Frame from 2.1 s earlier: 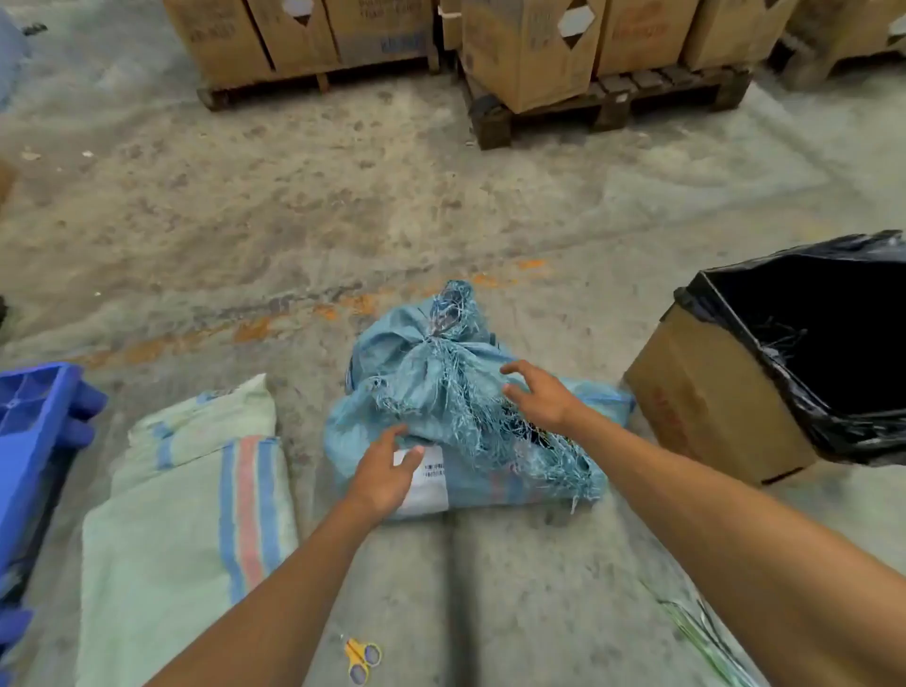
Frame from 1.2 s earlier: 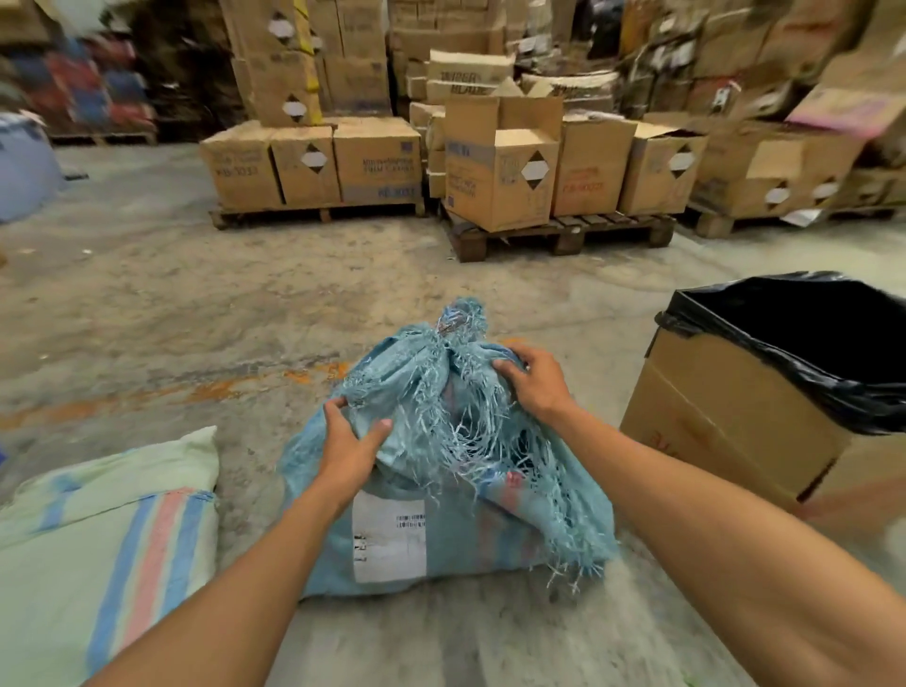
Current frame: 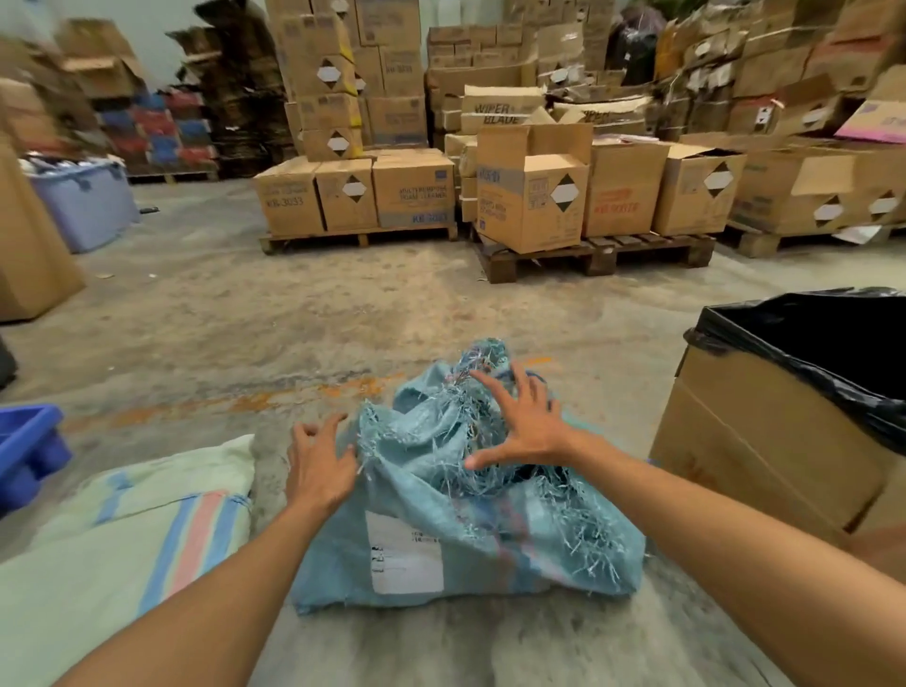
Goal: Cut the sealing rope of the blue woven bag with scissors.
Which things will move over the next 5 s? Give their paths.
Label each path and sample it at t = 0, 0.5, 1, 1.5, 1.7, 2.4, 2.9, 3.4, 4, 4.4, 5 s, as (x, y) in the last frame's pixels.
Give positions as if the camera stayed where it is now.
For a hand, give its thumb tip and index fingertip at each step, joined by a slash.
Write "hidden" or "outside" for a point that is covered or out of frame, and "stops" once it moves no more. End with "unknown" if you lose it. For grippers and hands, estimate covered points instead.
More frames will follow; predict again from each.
blue woven bag: (467, 496) (478, 490) (483, 495) (490, 493) (489, 492) (492, 494) (490, 497) (481, 499) (484, 507) (491, 508) (497, 504)
yellow-handled scissors: hidden hidden hidden hidden hidden outside outside outside (497, 506) (529, 442) (587, 415)
left hand: (353, 439)/(348, 416) (381, 482)/(377, 478) (367, 477)/(367, 485) (455, 481)/(454, 455) (425, 508)/(425, 468) (392, 556)/(393, 531) (398, 552)/(396, 511) (378, 517)/(390, 487) (435, 446)/(433, 430) (489, 422)/(483, 446) (488, 398)/(479, 405)
right hand: (464, 463)/(471, 369) (464, 469)/(453, 459) (470, 469)/(469, 464) (501, 428)/(507, 400) (461, 475)/(460, 463) outside outside outside (508, 490)/(499, 488) (505, 447)/(501, 431) (539, 422)/(547, 413)

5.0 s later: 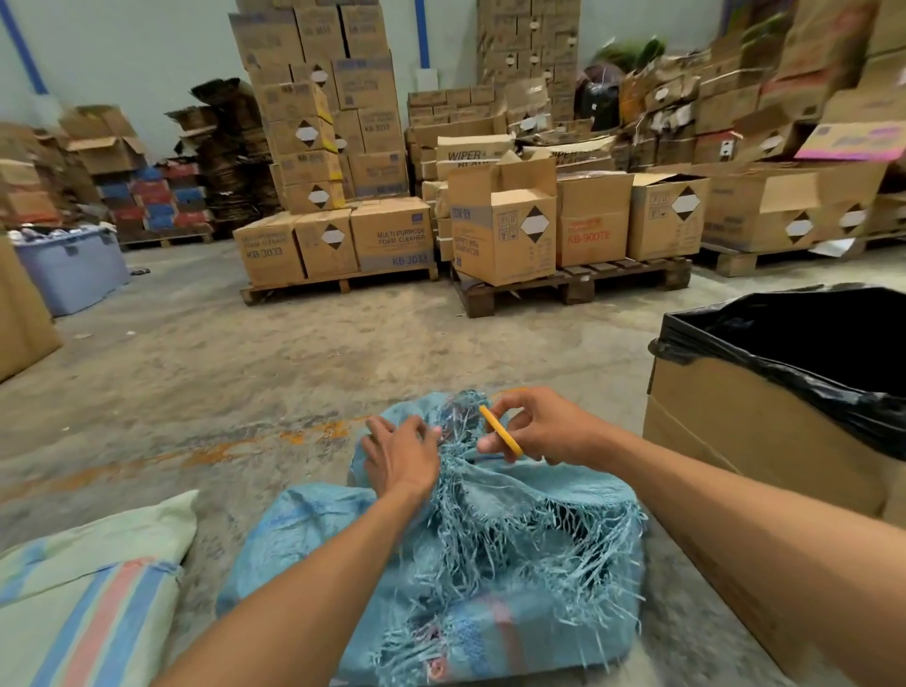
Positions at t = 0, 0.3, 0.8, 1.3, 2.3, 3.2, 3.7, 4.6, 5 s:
blue woven bag: (446, 552) (467, 545) (458, 555) (431, 560) (400, 566) (415, 564) (414, 561) (416, 562) (420, 554)
yellow-handled scissors: (497, 428) (507, 443) (487, 472) (455, 452) (424, 440) (400, 541) (404, 521) (415, 515) outside
thin black sealing rope: hidden hidden hidden (390, 486) (350, 447) (368, 460) (368, 463) (363, 461) (359, 458)
left hand: (434, 428)/(425, 437) (452, 462)/(418, 446) (427, 491)/(423, 491) (414, 465)/(418, 481) (388, 450)/(377, 433) (393, 475)/(390, 463) (399, 472)/(395, 459) (403, 469)/(392, 451) (364, 451)/(377, 440)
right hand: (474, 448)/(488, 438) (471, 462)/(480, 455) (450, 489)/(457, 469) (432, 479)/(442, 451) (402, 467)/(422, 444) (397, 532)/(423, 552) (406, 512)/(421, 532) (411, 527)/(427, 529) outside/(454, 684)

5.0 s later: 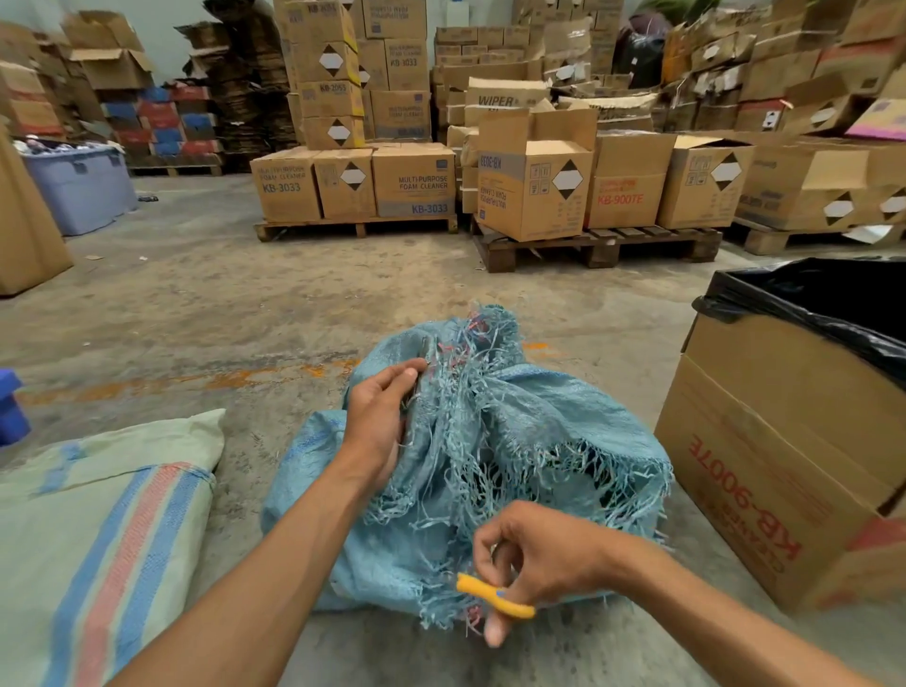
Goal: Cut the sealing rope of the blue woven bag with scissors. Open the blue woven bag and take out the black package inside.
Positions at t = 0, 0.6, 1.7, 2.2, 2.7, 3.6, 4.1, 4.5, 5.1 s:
blue woven bag: (464, 475) (476, 484) (471, 490) (470, 487) (467, 484) (470, 488) (475, 486) (464, 485) (460, 511)
yellow-handled scissors: (484, 592) outside outside outside outside outside outside outside hidden
thin black sealing rope: (423, 373) (432, 427) (407, 415) (417, 403) outside outside outside hidden hidden
left hand: (412, 375)/(428, 365) (430, 422)/(436, 411) (406, 409)/(392, 386) (407, 391)/(400, 350) (513, 674)/(520, 620) (522, 540)/(535, 519) (473, 455)/(453, 432) (508, 588)/(489, 588) (450, 309)/(432, 360)
right hand: (491, 615)/(500, 585) outside (465, 418)/(471, 385) (505, 404)/(502, 376) (513, 419)/(511, 396) (508, 467)/(513, 456) (560, 403)/(560, 405) (507, 428)/(536, 393) (520, 617)/(490, 582)

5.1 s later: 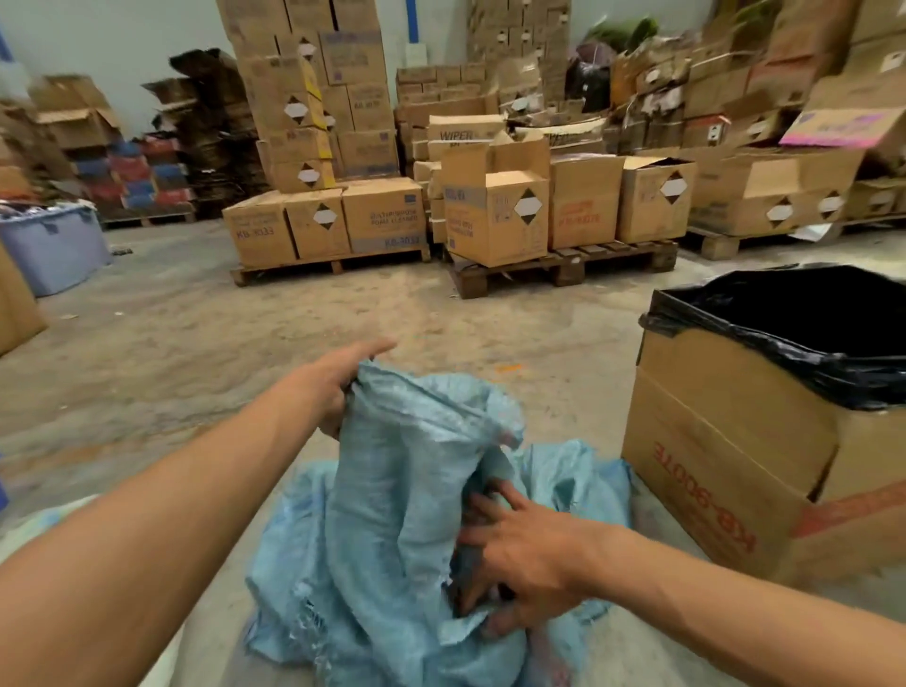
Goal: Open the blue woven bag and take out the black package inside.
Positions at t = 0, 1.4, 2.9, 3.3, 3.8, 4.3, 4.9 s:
blue woven bag: (432, 538) (475, 612) (430, 483) (424, 436) (425, 365) (370, 399) (415, 421)
left hand: (410, 349)/(399, 397) (308, 479)/(320, 497) (295, 326)/(329, 358) (308, 379)/(280, 379) (263, 238)/(268, 242) (230, 248)/(284, 276) (257, 292)/(282, 307)
right hand: (491, 632)/(464, 603) (429, 614)/(409, 618) (555, 481)/(544, 477) (580, 318)/(531, 296) (481, 272)/(486, 308) (463, 328)/(452, 333) (462, 373)/(467, 379)

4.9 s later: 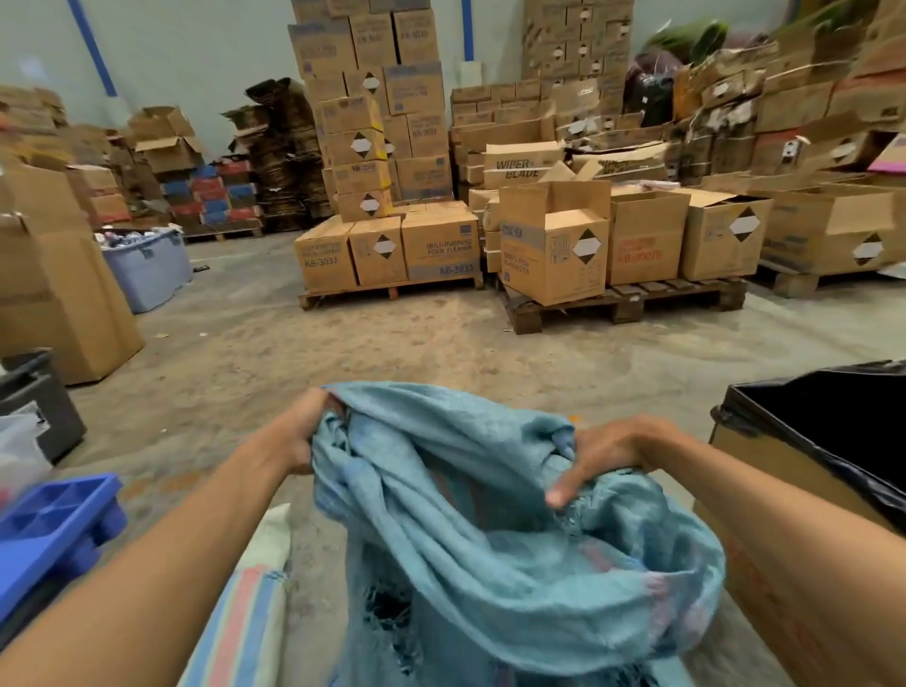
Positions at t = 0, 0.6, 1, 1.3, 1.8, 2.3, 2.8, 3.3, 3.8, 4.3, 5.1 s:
blue woven bag: (503, 545) (500, 428) (483, 472) (514, 554) (542, 575) (520, 562) (519, 576) (486, 531) (491, 567) (502, 602) (499, 569)
left hand: (362, 406)/(382, 420) (383, 259)/(383, 261) (403, 358)/(406, 370) (438, 456)/(418, 475) (455, 480)/(467, 482) (418, 431)/(423, 430) (394, 453)/(411, 462) (426, 463)/(426, 484) (396, 431)/(414, 451) (454, 592)/(443, 574) (464, 510)/(448, 494)
right hand: (550, 516)/(546, 497) (587, 309)/(572, 296) (553, 360)/(541, 358) (575, 463)/(570, 492) (585, 467)/(615, 429) (611, 616)/(624, 616) (554, 581)/(540, 477) (607, 424)/(593, 409) (510, 656)/(528, 651) (510, 571)/(515, 545) (578, 552)/(563, 550)

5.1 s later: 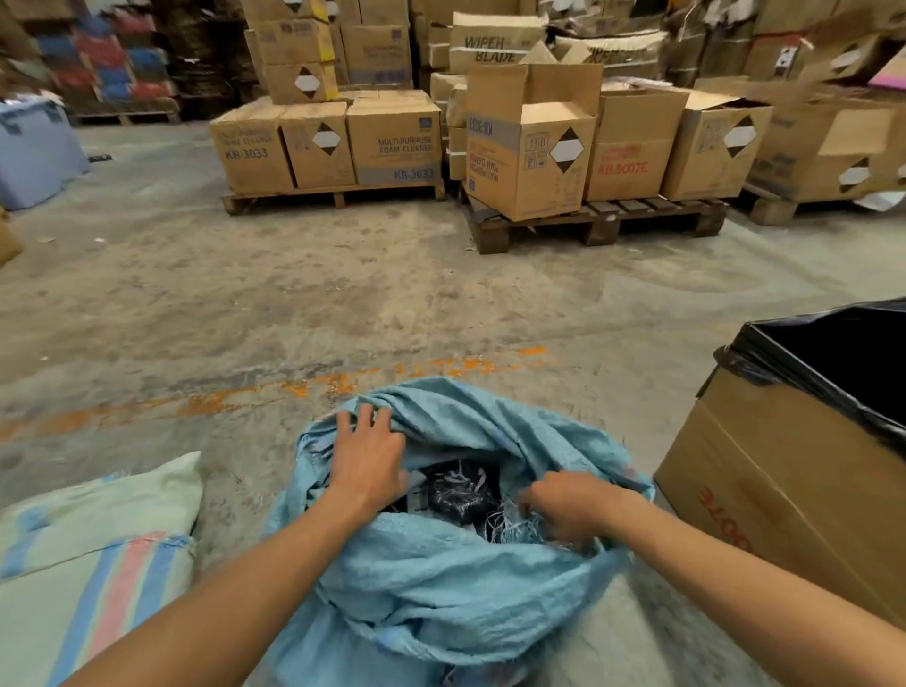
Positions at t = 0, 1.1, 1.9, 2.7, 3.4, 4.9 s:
black wrapped package: (413, 499) (413, 499) (462, 515) (520, 571) hidden hidden
black wrapped package: (463, 492) (463, 492) (517, 505) (532, 429) (464, 413) outside
left hand: (411, 471)/(392, 450) (426, 542)/(432, 525) (437, 554)/(443, 485) (443, 457)/(431, 439) (204, 553)/(165, 605) outside
right hand: (549, 519)/(530, 515) (511, 520)/(510, 522) (526, 541)/(506, 475) (535, 459)/(529, 420) (467, 388)/(469, 375) outside

